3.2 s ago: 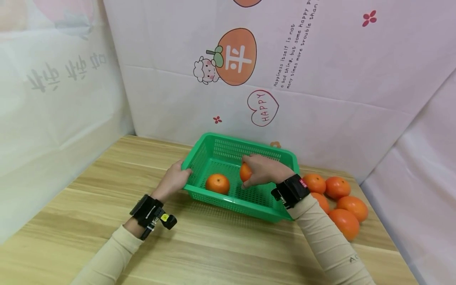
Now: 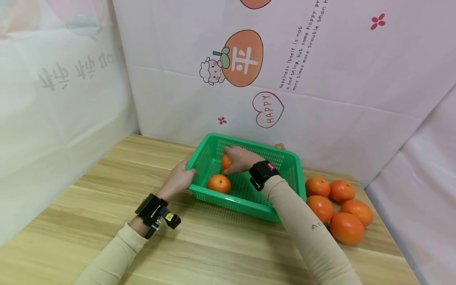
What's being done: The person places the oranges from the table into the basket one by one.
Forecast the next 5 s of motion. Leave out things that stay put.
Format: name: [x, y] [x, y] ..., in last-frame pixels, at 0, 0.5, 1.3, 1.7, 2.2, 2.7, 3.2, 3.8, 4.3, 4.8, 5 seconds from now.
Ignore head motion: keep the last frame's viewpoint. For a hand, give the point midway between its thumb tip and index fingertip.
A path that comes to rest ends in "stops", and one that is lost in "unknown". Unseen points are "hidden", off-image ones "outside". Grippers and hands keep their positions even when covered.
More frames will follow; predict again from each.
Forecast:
right hand: [227, 164] [226, 166] [227, 167] [227, 167] [225, 165] [232, 162] [249, 172] [292, 179] [320, 189] [335, 197] [342, 199]

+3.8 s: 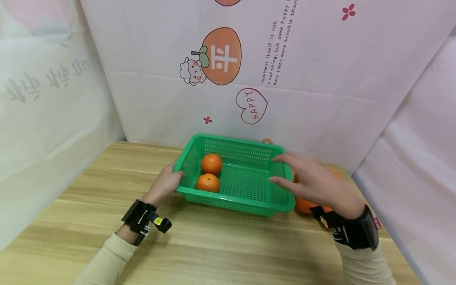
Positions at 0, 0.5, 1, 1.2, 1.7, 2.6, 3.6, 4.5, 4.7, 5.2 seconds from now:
large reddish orange: [335, 217] [335, 217] [335, 217] [335, 217] [335, 217] [336, 214] [328, 221] [324, 220] stops
right hand: [275, 172] [303, 180] [319, 187] [327, 188] [331, 203] [329, 203] [318, 209] [304, 211] stops

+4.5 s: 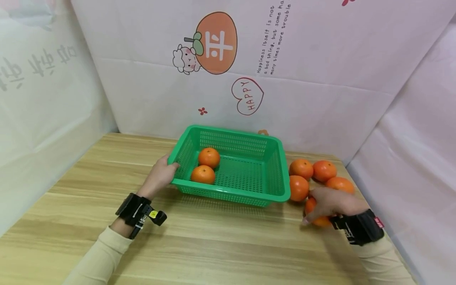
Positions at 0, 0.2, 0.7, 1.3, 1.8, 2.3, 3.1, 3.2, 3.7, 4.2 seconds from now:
large reddish orange: [319, 211] [319, 211] [320, 211] [321, 209] [324, 203] [318, 195] [307, 187] [305, 183] [293, 175] [281, 171]
right hand: [300, 203] [301, 204] [301, 204] [311, 209] [316, 204] [308, 198] [296, 188] [296, 185] [284, 178] [273, 175]

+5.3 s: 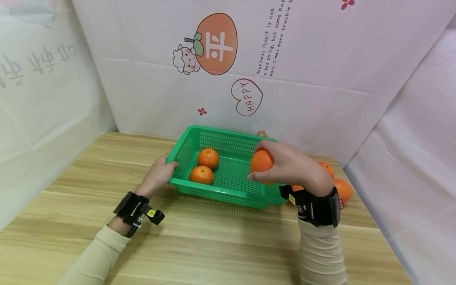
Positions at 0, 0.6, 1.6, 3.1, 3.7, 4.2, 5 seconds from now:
large reddish orange: [265, 165] [250, 163] [230, 166] [234, 166] [234, 169] [235, 172] [238, 179]
right hand: [256, 168] [242, 168] [224, 171] [228, 168] [227, 170] [228, 176] [233, 183]

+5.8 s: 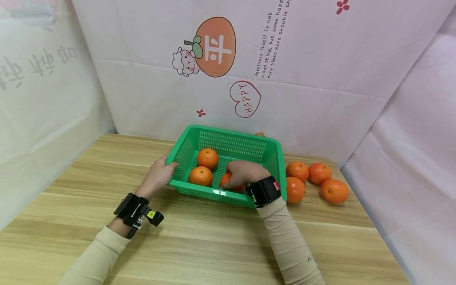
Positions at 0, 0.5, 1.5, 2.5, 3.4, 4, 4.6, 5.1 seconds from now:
right hand: [230, 185] [229, 184] [228, 178] [252, 163] [299, 173] [309, 184] [312, 182] [311, 186]

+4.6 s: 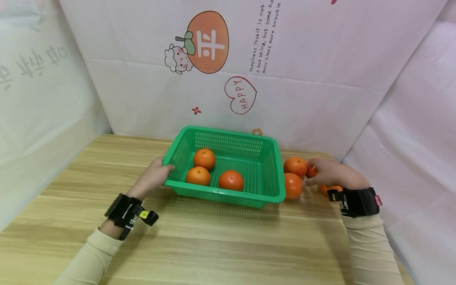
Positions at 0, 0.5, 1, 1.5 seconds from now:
right hand: [310, 178] [308, 183] [306, 183] [301, 185]

